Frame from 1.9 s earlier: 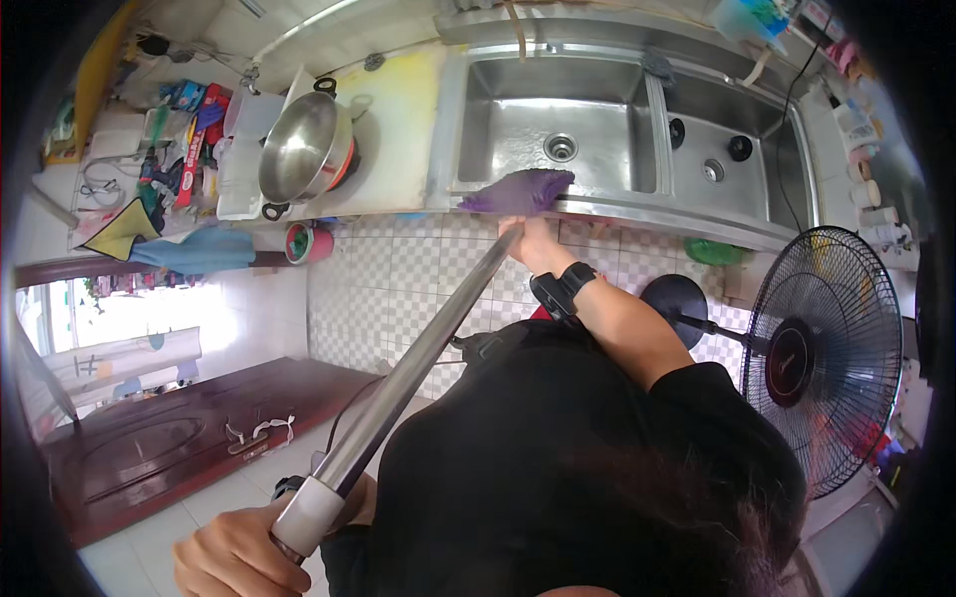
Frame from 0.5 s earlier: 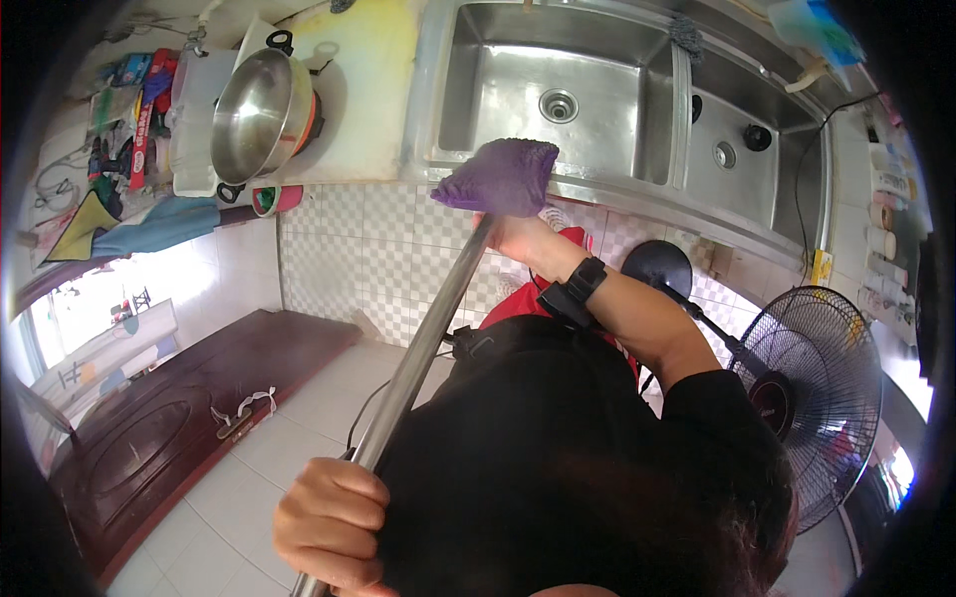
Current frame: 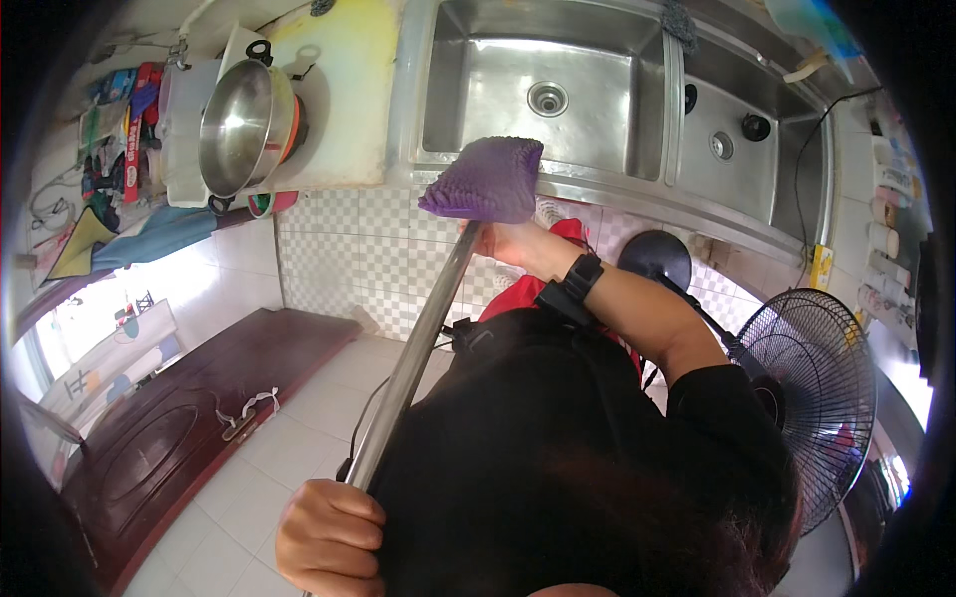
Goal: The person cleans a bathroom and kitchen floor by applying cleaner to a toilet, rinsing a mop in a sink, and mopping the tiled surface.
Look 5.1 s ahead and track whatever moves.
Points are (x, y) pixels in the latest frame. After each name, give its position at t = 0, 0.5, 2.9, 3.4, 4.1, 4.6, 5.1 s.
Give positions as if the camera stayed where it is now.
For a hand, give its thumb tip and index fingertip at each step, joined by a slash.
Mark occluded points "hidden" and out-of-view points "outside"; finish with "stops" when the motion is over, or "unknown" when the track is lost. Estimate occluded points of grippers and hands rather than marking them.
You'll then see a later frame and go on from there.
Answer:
flat mop with purple pad and metal handle: (420, 349) (426, 350) (430, 345) (410, 332) (404, 308) (423, 307) (445, 302)
right hand: (469, 198)/(468, 211) (473, 198)/(471, 211) (502, 161)/(510, 171) (532, 163)/(540, 171) (465, 161)/(450, 166) (473, 141)/(471, 158) (497, 151)/(501, 164)

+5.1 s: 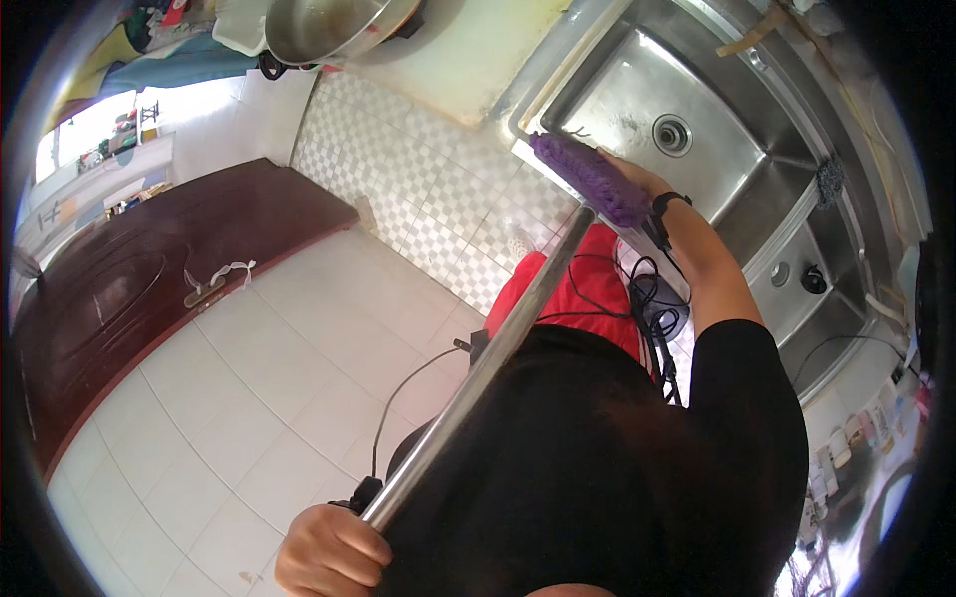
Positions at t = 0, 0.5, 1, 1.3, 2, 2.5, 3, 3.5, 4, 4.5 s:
flat mop with purple pad and metal handle: (508, 337) (495, 358) (327, 458) (183, 464) (113, 251) (127, 186) (132, 129) (94, 139) (95, 112) (109, 69)
left hand: outside outside outside (133, 592)/(152, 582) (114, 235)/(122, 247) (129, 171)/(134, 179) (133, 122)/(140, 127) (130, 122)/(131, 120) (124, 113)/(130, 110) (136, 48)/(136, 50)
right hand: (598, 154)/(591, 163) (609, 169)/(616, 166) (623, 144)/(615, 162) (677, 128)/(689, 129) (392, 102)/(394, 59) (126, 168)/(128, 164) (85, 164)/(79, 150) (87, 140)/(90, 137) (86, 103)/(90, 103) unknown

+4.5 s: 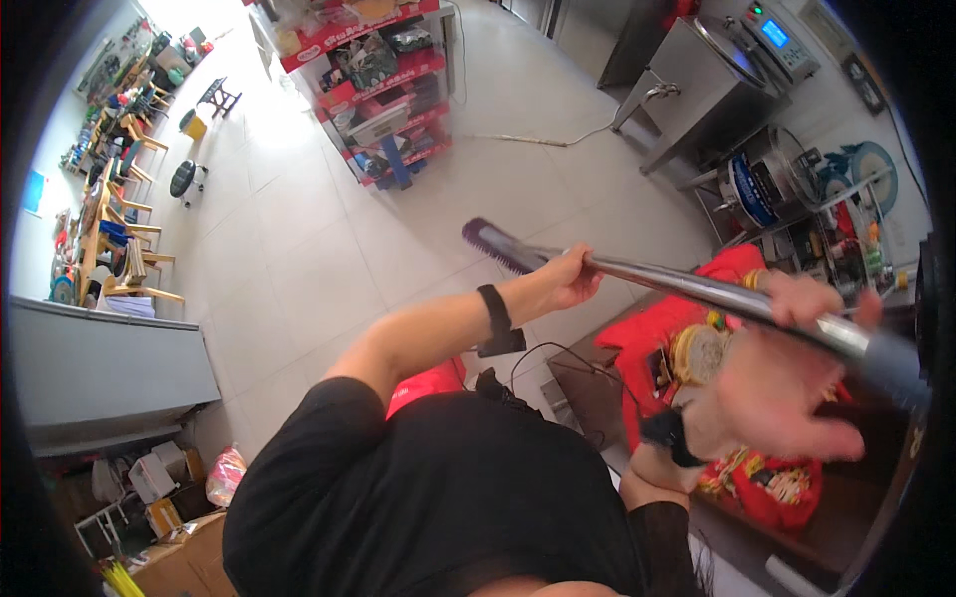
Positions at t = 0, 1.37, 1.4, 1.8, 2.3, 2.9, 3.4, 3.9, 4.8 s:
flat mop with purple pad and metal handle: (620, 269) (560, 71) (557, 67) (497, 38) (512, 53) (486, 37) (498, 40) (544, 64) (588, 71)
left hand: (588, 247)/(587, 259) (563, 93)/(563, 97) (560, 89)/(559, 92) (485, 52)/(488, 54) (528, 72)/(520, 78) (495, 52)/(485, 58) (512, 65)/(502, 65) (587, 62)/(579, 67) (620, 71)/(617, 83)
right hand: (851, 420)/(827, 288) (607, 49)/(604, 60) (602, 45)/(599, 56) (527, 22)/(522, 30) (570, 37)/(568, 48) (528, 29)/(523, 27) (535, 53)/(532, 56) (606, 56)/(606, 66) (624, 49)/(623, 58)

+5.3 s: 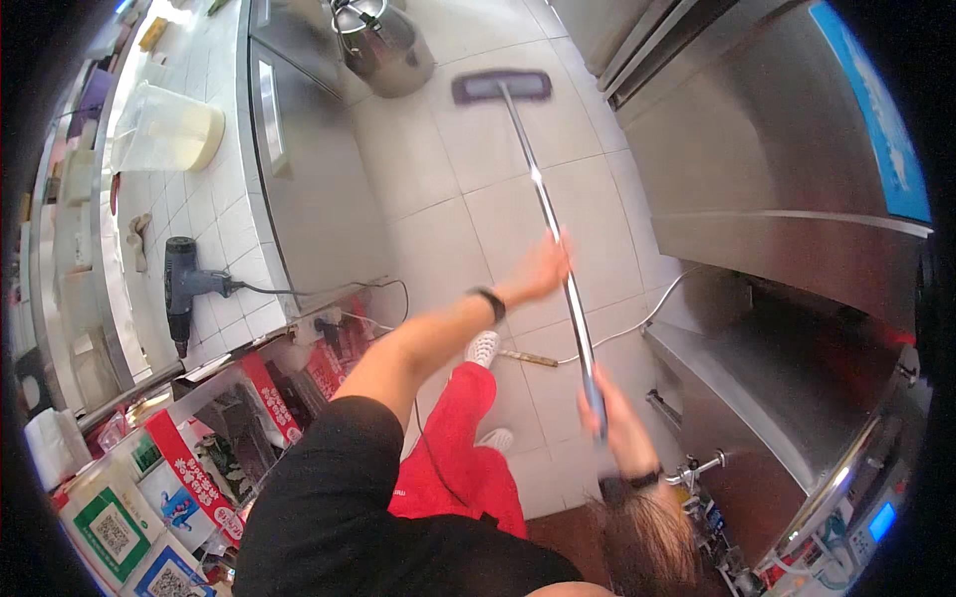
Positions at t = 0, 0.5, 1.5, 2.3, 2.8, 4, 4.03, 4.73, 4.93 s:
flat mop with purple pad and metal handle: (551, 221) (583, 193) (559, 515) (453, 503) (459, 517) (572, 520) (578, 516) (570, 509) (608, 483)
left hand: (576, 274)/(577, 258) (604, 254)/(596, 228) (560, 539)/(561, 528) (470, 524)/(466, 506) (474, 526)/(469, 508) (568, 531)/(570, 517) (574, 525)/(576, 511) (553, 525)/(555, 517) (604, 478)/(611, 460)
right hand: (602, 371)/(590, 386) (609, 316)/(607, 302) outside outside outside outside outside outside (530, 595)/(541, 581)

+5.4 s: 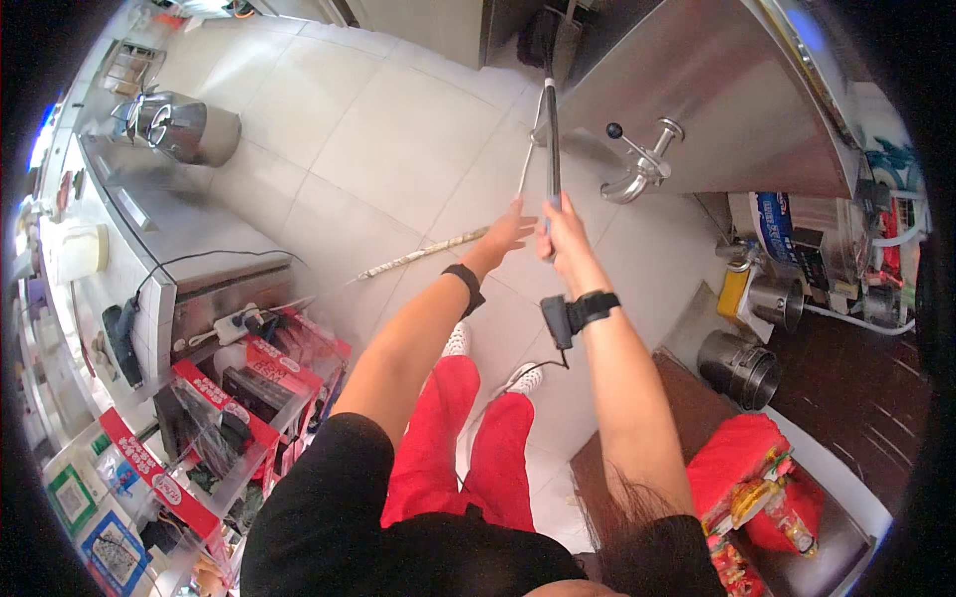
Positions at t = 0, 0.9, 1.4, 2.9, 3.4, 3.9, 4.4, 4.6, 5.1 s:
flat mop with purple pad and metal handle: (553, 127) (545, 274) (531, 213) (574, 473) (481, 332) (536, 411) (546, 398) (574, 401) (611, 265)
left hand: (520, 201)/(524, 210) (555, 321)/(528, 283) (542, 239)/(525, 211) (586, 455)/(587, 458) (477, 306)/(479, 314) (551, 440)/(545, 452) (551, 401)/(542, 419) (576, 404)/(571, 425) (603, 283)/(594, 274)
right hand: (549, 204)/(559, 194) (542, 448)/(540, 444) (542, 354)/(541, 366) (629, 585)/(642, 573) (542, 456)/(530, 439) (576, 579)/(571, 557) (561, 564)/(564, 541) (570, 572)/(581, 548) (592, 360)/(596, 345)

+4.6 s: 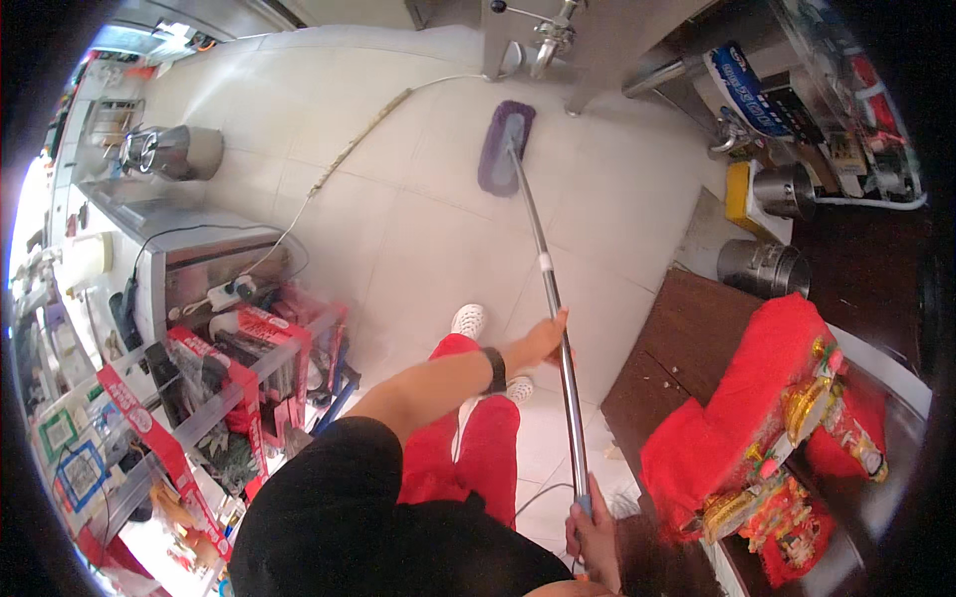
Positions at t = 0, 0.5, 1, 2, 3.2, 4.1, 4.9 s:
flat mop with purple pad and metal handle: (551, 291) (559, 140) (559, 228) (522, 288) (573, 248) (653, 312) (677, 256)
left hand: (563, 304)/(565, 334) (565, 169)/(555, 164) (559, 311)/(537, 274) (533, 348)/(509, 311) (571, 281)/(555, 265) (633, 355)/(628, 356) (669, 337)/(664, 320)
right hand: (574, 513)/(589, 481) (554, 232)/(564, 225) (538, 381)/(548, 367) (557, 494)/(571, 469) (598, 436)/(581, 425) (674, 502)/(666, 488) (687, 414)/(679, 401)

